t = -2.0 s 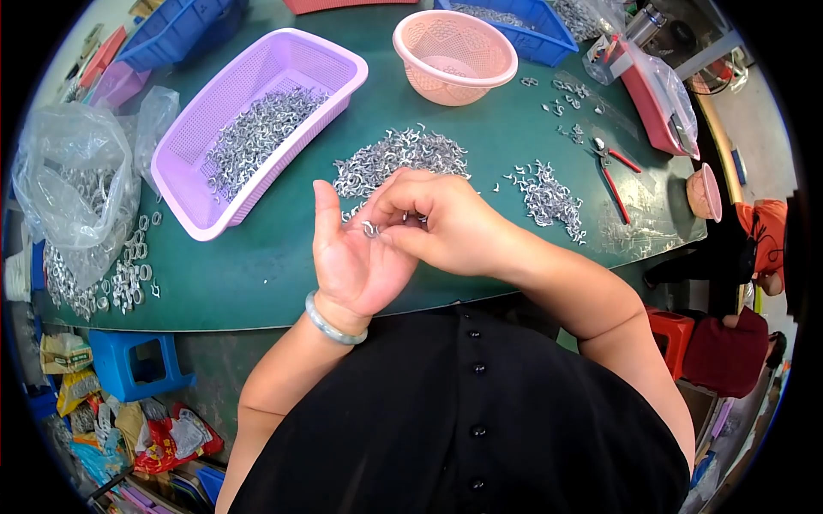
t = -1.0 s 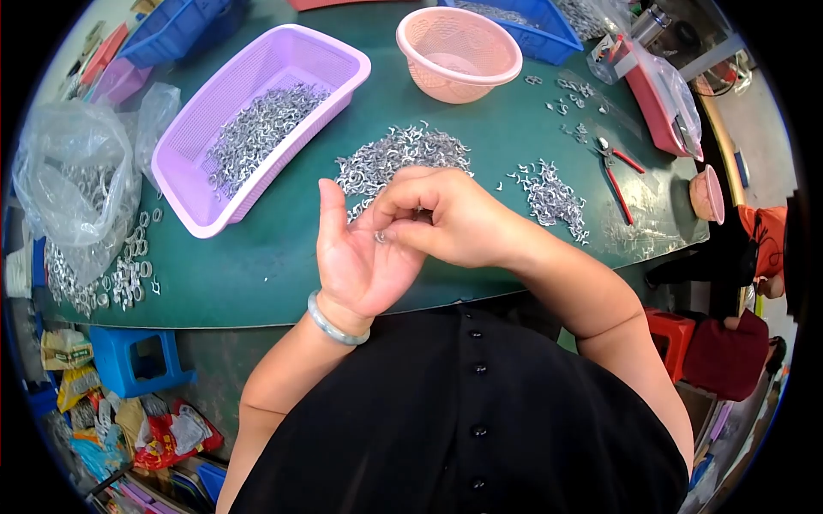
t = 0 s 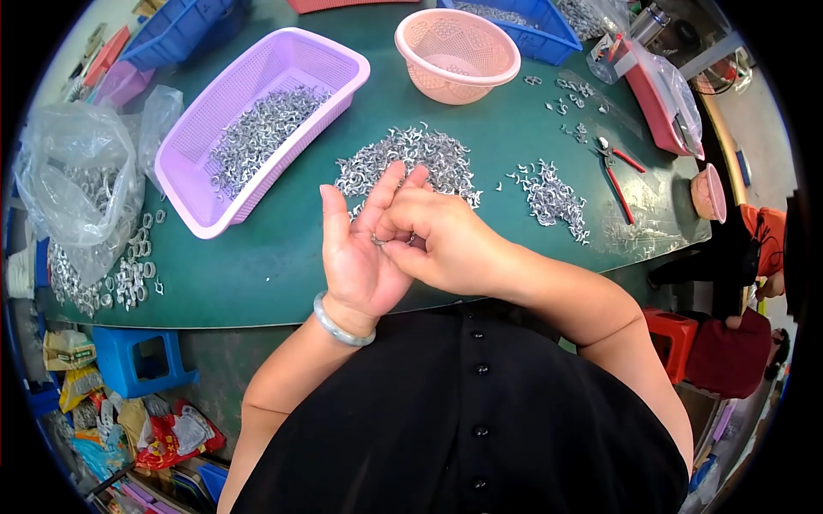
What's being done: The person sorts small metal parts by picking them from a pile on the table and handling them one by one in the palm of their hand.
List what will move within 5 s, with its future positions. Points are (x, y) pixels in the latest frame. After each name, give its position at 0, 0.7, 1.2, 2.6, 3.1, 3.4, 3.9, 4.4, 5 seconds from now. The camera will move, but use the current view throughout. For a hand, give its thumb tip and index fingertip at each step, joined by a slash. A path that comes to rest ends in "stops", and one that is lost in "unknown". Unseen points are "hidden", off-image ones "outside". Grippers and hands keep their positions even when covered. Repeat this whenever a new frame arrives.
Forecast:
small curved metal part: (375, 239) (393, 211) (389, 212) hidden hidden hidden hidden hidden hidden
left hand: (320, 188)/(406, 166) (367, 186)/(417, 168) (371, 190)/(423, 174) (338, 135)/(362, 135) (351, 115)/(397, 115) (341, 116)/(398, 103) (331, 118)/(405, 113) stops
right hand: (391, 249)/(385, 236) (401, 204)/(402, 220) (398, 202)/(393, 213) (416, 179)/(401, 176) (406, 154)/(383, 137) (431, 129)/(421, 118) (417, 148)/(413, 137) (427, 141)/(417, 133) (416, 145)/(417, 137)

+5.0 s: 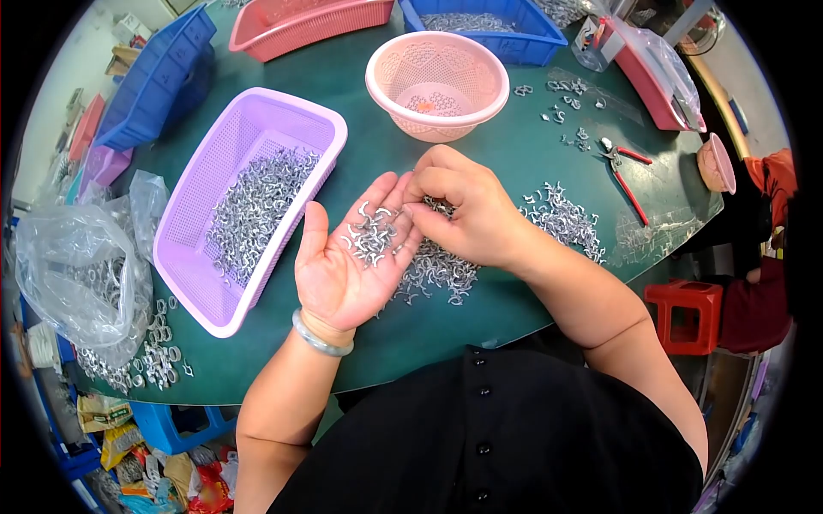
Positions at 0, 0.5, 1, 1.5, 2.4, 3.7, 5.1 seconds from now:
handful of small curved metal parts: (372, 235) (372, 235) (382, 239) (383, 241) (393, 249) (379, 252) (390, 252)
left hand: (311, 199)/(392, 176) (311, 197)/(397, 178) (322, 200)/(402, 186) (326, 199)/(407, 187) (338, 201)/(417, 195) (362, 205)/(410, 199) (354, 209)/(408, 202)
right hand: (412, 213)/(411, 205) (415, 216)/(415, 205) (414, 217)/(398, 214) (413, 215)/(400, 208) (404, 219)/(396, 216) (422, 194)/(411, 188) (399, 234)/(390, 227)

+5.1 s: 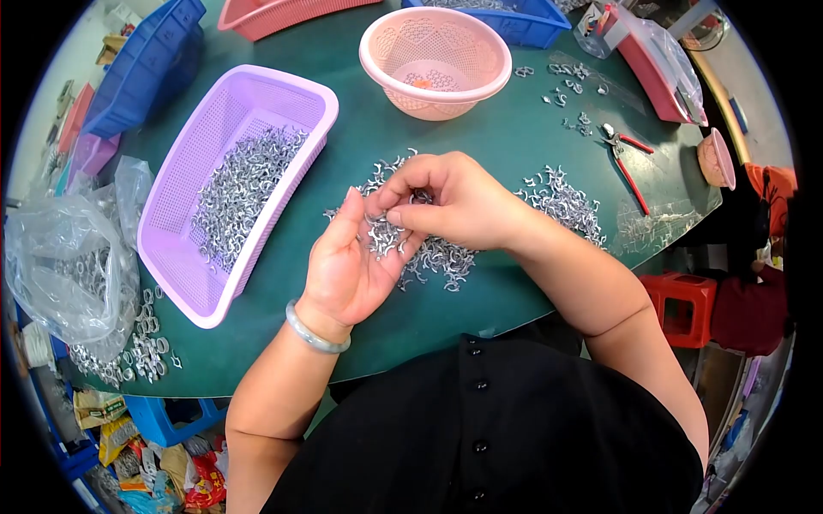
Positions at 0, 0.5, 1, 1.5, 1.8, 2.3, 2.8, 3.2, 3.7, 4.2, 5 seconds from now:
handful of small curved metal parts: (383, 235) (382, 233) (383, 233) (381, 233) (377, 231) (381, 232) (376, 229) (358, 222) (334, 213) (334, 212) (325, 211)
left hand: (345, 189)/(403, 182) (345, 185)/(408, 176) (343, 186)/(402, 175) (344, 184)/(406, 175) (337, 183)/(403, 173) (342, 182)/(403, 175) (338, 183)/(402, 175) (312, 175)/(384, 153) (262, 174)/(351, 134) (269, 179)/(335, 136) (238, 186)/(305, 126)
right hand: (394, 216)/(384, 209) (405, 192)/(399, 195) (411, 216)/(394, 207) (408, 208)/(404, 204) (424, 202)/(407, 189) (416, 225)/(400, 216) (407, 208)/(400, 206) (256, 121)/(256, 113) (343, 183)/(333, 175) (321, 155)/(313, 153) (289, 201)/(285, 195)

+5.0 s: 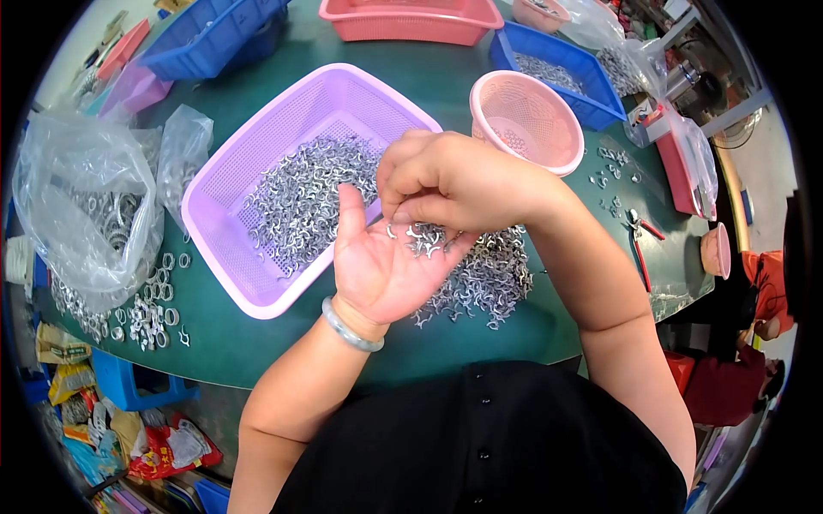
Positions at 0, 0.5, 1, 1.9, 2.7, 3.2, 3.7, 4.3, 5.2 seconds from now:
left hand: (338, 185)/(432, 157) (347, 187)/(427, 159) (344, 184)/(422, 159) (348, 183)/(435, 164) (379, 189)/(433, 173) (358, 182)/(450, 172) (355, 186)/(444, 174) (356, 181)/(450, 171) (355, 184)/(450, 181)
right hand: (405, 220)/(400, 213) (404, 226)/(397, 216) (412, 229)/(396, 221) (396, 205)/(395, 204) (413, 208)/(405, 208) (385, 174)/(375, 159) (427, 224)/(423, 215) (438, 224)/(431, 210) (469, 258)/(465, 240)

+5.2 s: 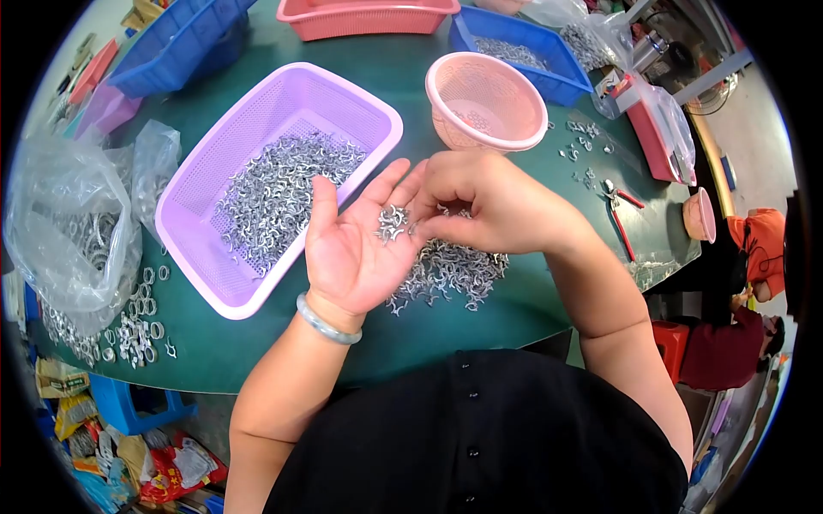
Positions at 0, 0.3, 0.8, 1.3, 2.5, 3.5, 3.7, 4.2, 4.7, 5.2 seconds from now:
handful of small curved metal parts: (393, 222) (395, 225) (397, 227) (409, 233) (408, 234) (409, 235) (409, 235) stops
left hand: (315, 176)/(408, 163) (318, 175)/(414, 164) (331, 175)/(422, 168) (340, 181)/(428, 177) (349, 181)/(431, 180) (354, 182)/(435, 181) (353, 181)/(435, 180) (357, 183)/(440, 182) (354, 182)/(436, 183) (360, 184)/(441, 187)
right hand: (433, 237)/(428, 220) (426, 240)/(428, 226) (462, 192)/(454, 189) (433, 228)/(435, 227) (448, 223)/(447, 214) (452, 217)/(445, 210) (455, 209)/(448, 200) (447, 225)/(441, 210) (465, 219)/(446, 207) (441, 226)/(433, 225)

